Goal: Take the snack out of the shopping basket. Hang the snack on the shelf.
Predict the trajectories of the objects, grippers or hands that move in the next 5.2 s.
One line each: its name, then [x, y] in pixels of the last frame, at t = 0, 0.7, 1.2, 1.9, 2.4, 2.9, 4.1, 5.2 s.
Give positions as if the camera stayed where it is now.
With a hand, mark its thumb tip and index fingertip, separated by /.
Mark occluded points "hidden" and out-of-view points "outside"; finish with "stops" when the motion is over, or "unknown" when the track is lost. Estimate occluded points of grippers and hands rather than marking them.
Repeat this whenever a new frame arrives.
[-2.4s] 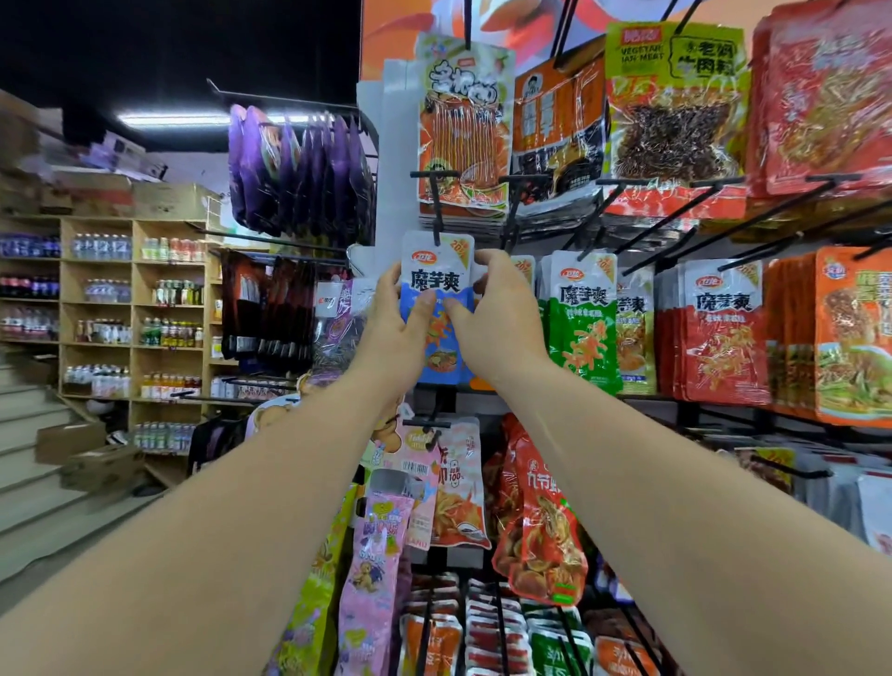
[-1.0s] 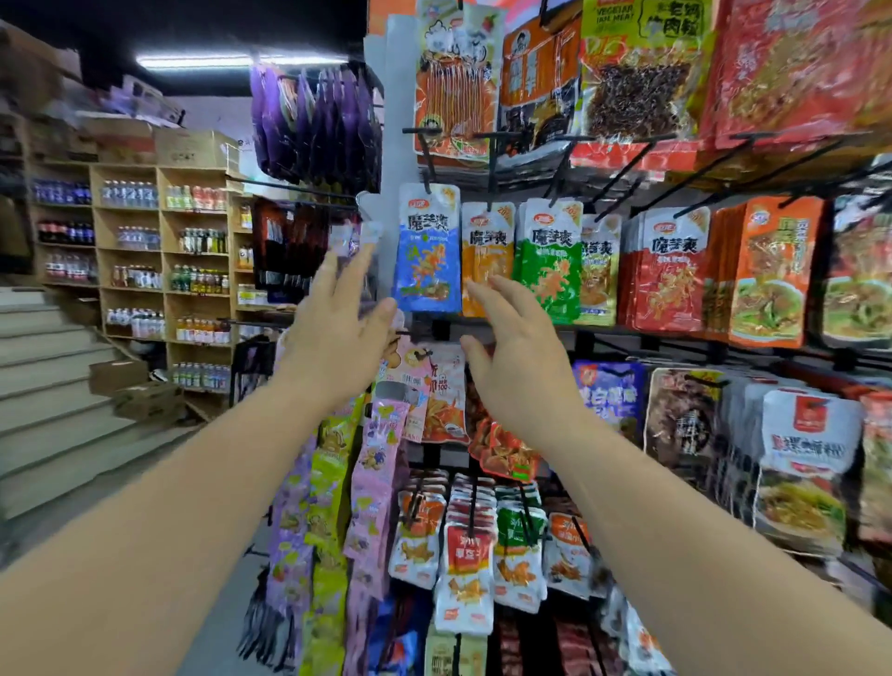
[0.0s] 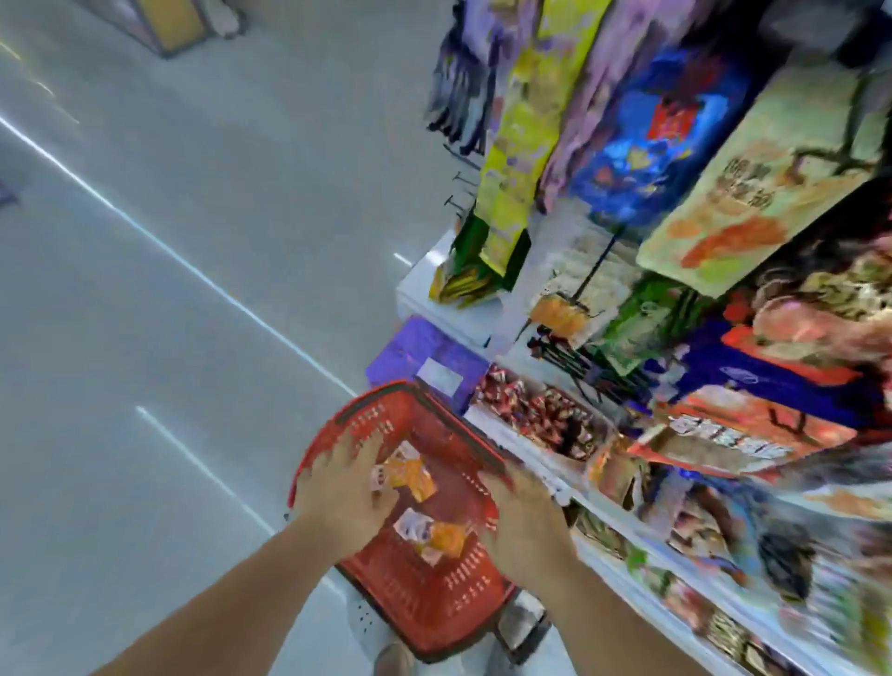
orange konjac snack packet: hidden [421, 529] [420, 537] [426, 493] [423, 497] [451, 508] outside hidden
orange konjac snack packet: hidden hidden hidden [421, 464] [416, 468] [445, 451] [890, 87] hidden
orange konjac snack packet: hidden [414, 470] [414, 470] [408, 466] [408, 458] [417, 459] [776, 185] hidden
orange konjac snack packet: hidden hidden [396, 473] [383, 484] [393, 481] [389, 490] [637, 335] hidden
orange konjac snack packet: hidden hidden hidden [386, 452] [390, 447] [371, 455] [593, 275] hidden
left hand: [398, 486]/[377, 429] [396, 493]/[396, 465] [400, 475]/[383, 456] [387, 466]/[378, 465] [396, 467]/[386, 467] [396, 471]/[390, 472] [628, 223]/[629, 235] unknown
right hand: [468, 517]/[478, 463] [421, 531]/[433, 518] [413, 537]/[434, 516] [419, 483]/[432, 474] [415, 485]/[426, 478] [439, 487]/[439, 473] [849, 238]/[850, 152] unknown

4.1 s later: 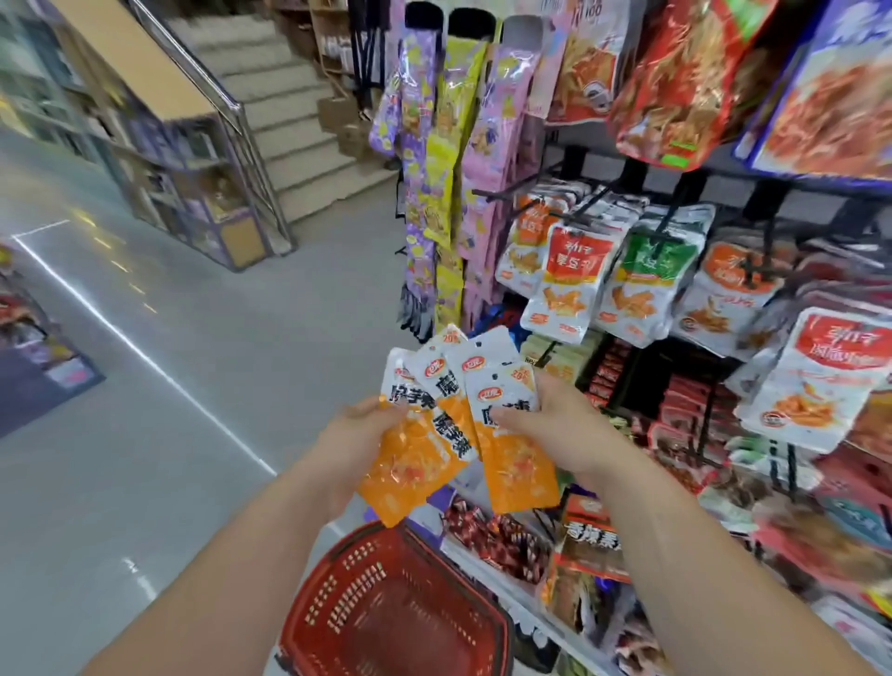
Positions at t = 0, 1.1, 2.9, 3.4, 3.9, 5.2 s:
orange konjac snack packet: [513, 439] [359, 183] hidden hidden hidden hidden
orange konjac snack packet: [485, 360] [444, 115] outside outside outside outside
orange konjac snack packet: [449, 393] [413, 75] outside outside outside outside
orange konjac snack packet: [404, 425] [380, 125] outside outside outside outside
left hand: [413, 406]/[421, 409] [442, 169]/[438, 112] outside unknown
right hand: [489, 407]/[480, 379] [431, 180]/[486, 144] outside outside outside outside

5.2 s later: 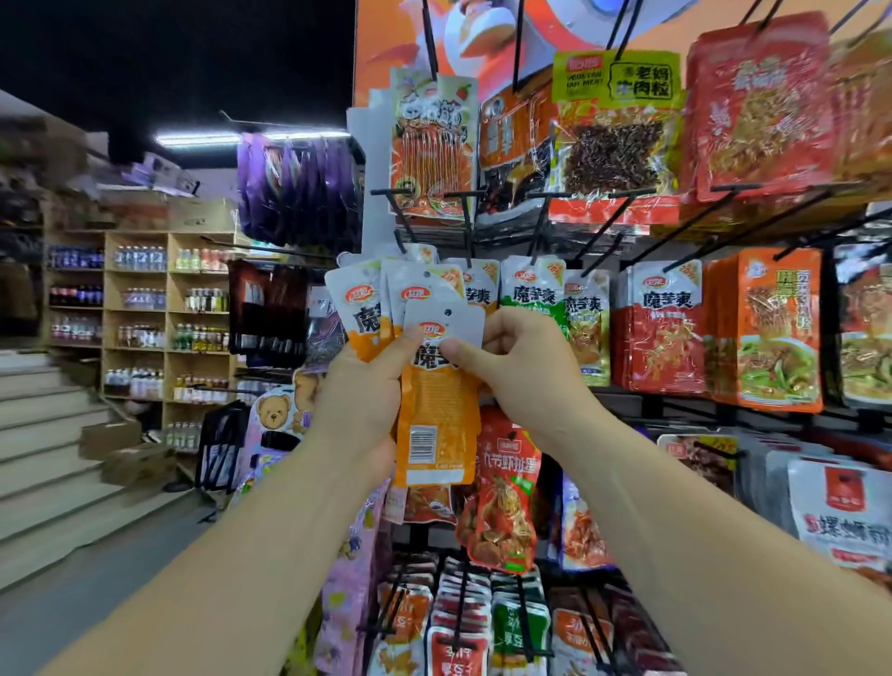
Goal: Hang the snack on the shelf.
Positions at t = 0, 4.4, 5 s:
orange konjac snack packet: [438, 394] [447, 320] hidden
orange konjac snack packet: [418, 293] [490, 338] [458, 302]
orange konjac snack packet: [362, 318] hidden [329, 323]
right hand: [438, 341]/[467, 353] [494, 272]/[499, 299] [477, 229]/[502, 263]

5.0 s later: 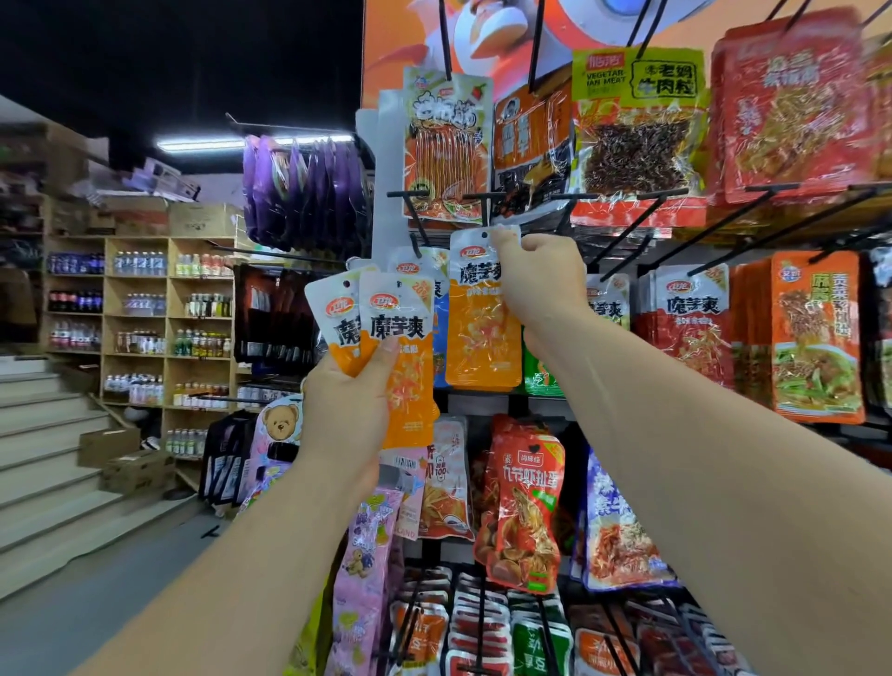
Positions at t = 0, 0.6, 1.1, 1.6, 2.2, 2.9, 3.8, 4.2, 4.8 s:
orange konjac snack packet: [484, 309] [480, 324] [468, 342] [468, 342] hidden hidden hidden hidden hidden
orange konjac snack packet: [399, 357] [397, 358] [408, 347] [503, 321] [488, 307] [484, 323] [507, 360] hidden hidden
orange konjac snack packet: [344, 332] [338, 332] [354, 321] [385, 352] [383, 353] [384, 352] [464, 347] [481, 306] [482, 316]
left hand: [391, 335]/[396, 333] [392, 337]/[397, 335] [401, 326]/[406, 318] [393, 324]/[407, 325] [393, 325]/[406, 325] [390, 329]/[406, 330] [444, 332]/[453, 352] [404, 360]/[411, 393] [409, 368]/[413, 398]
right hand: [496, 233]/[525, 268] [483, 314]/[491, 270] [460, 283]/[480, 328] [505, 246]/[507, 272] [505, 228]/[519, 264] [483, 340]/[487, 292] [480, 265]/[497, 297] [500, 231]/[519, 263] [507, 245]/[529, 266]

